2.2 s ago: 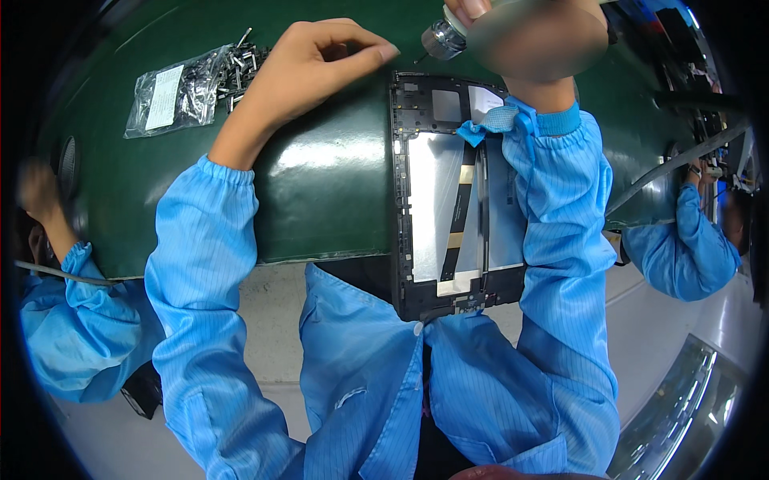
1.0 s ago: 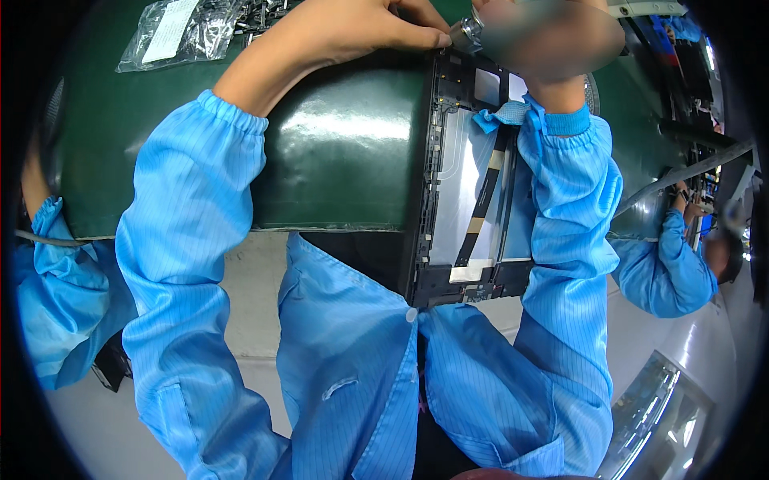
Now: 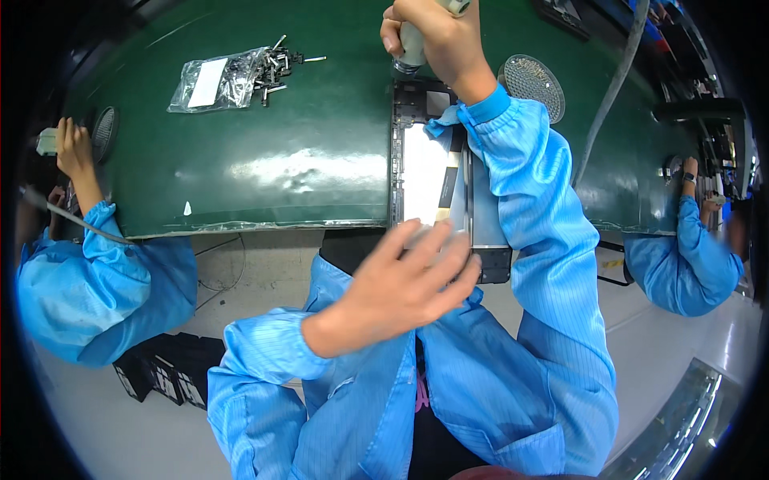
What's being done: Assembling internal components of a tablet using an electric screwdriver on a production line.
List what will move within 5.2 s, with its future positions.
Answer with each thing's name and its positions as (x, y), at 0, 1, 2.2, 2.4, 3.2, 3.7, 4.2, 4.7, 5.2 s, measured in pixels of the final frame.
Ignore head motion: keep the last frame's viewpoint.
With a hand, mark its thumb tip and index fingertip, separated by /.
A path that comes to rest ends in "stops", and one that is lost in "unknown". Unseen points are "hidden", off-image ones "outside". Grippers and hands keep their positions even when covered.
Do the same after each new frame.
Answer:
white electric screwdriver: (421, 30) (621, 54) (611, 66) (610, 57) (604, 53) (600, 64) hidden hidden hidden
open black tablet chassis: (447, 180) outside outside stops
open black tablet chassis: hidden outside (432, 82) (426, 159) (444, 163) stops
small metal bracket: hidden hidden hidden hidden (302, 67) (362, 14) (342, 28) (355, 21) (357, 27)
left hand: (450, 287)/(465, 260) outside (379, 105)/(331, 43) (400, 195)/(346, 132) (298, 61)/(296, 53) (349, 9)/(354, 7) (338, 29)/(344, 25) (343, 32)/(345, 24) (346, 33)/(350, 24)
right hand: outside (593, 47)/(595, 26) (597, 45)/(596, 41) (588, 41)/(586, 34) (572, 40)/(568, 27) (565, 37)/(555, 29) (562, 47)/(553, 36) stops

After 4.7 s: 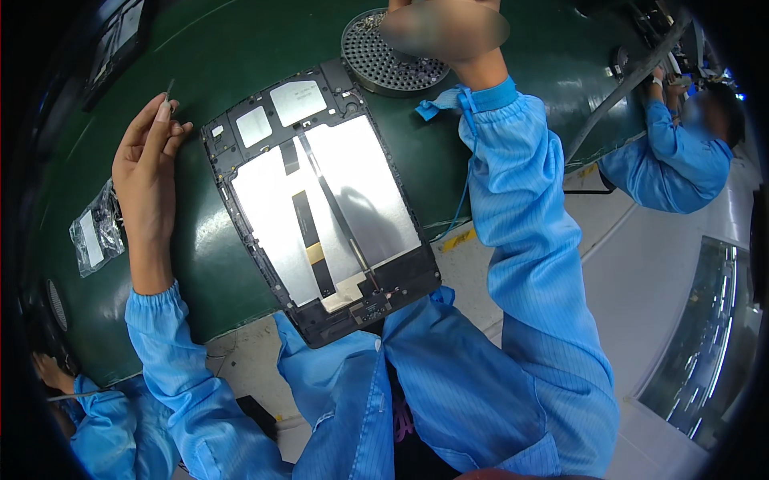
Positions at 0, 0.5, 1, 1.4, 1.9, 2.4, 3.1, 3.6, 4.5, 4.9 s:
white electric screwdriver: hidden hidden (423, 18) (323, 34) (167, 112) (187, 107) (195, 121) (193, 121) (190, 121) (181, 100)
small metal bracket: (169, 91) (174, 96) (180, 101) (222, 106) (224, 120) hidden hidden hidden hidden hidden
left hand: (159, 115)/(166, 97) (163, 114)/(168, 95) (165, 114)/(174, 95) (203, 115)/(213, 110) (212, 125)/(214, 112) (211, 122)/(217, 114) (206, 122)/(215, 117) (207, 121)/(212, 117) (206, 123)/(210, 118) (207, 120)/(211, 109)
right hand: outside outside outside outside (111, 66)/(104, 73) (130, 58)/(129, 72) (135, 48)/(131, 67) (120, 52)/(120, 73) (125, 66)/(122, 70) (120, 67)/(123, 73)

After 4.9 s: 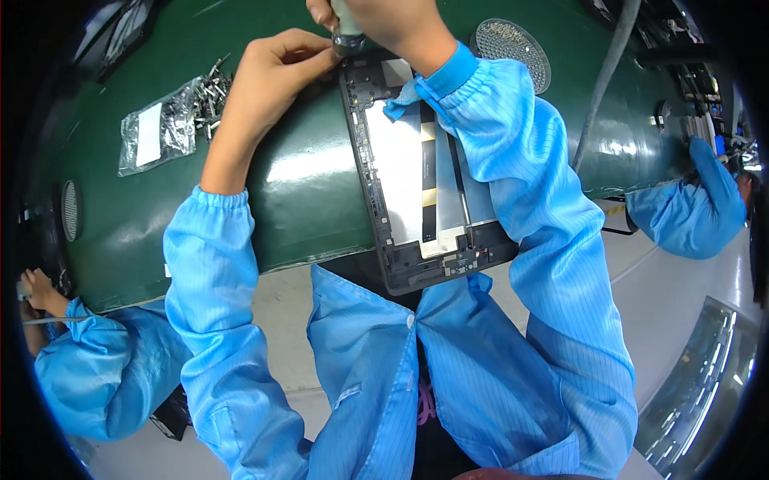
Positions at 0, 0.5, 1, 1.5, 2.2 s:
white electric screwdriver: (348, 22) outside (616, 2) outside (581, 12)
open black tablet chassis: (423, 172) (430, 162) outside outside hidden
open black tablet chassis: hidden hidden hidden (642, 5) outside
left hand: (333, 57)/(333, 51) (442, 278)/(453, 230) (387, 52)/(388, 9) outside outside
right hand: outside outside outside outside (571, 23)/outside

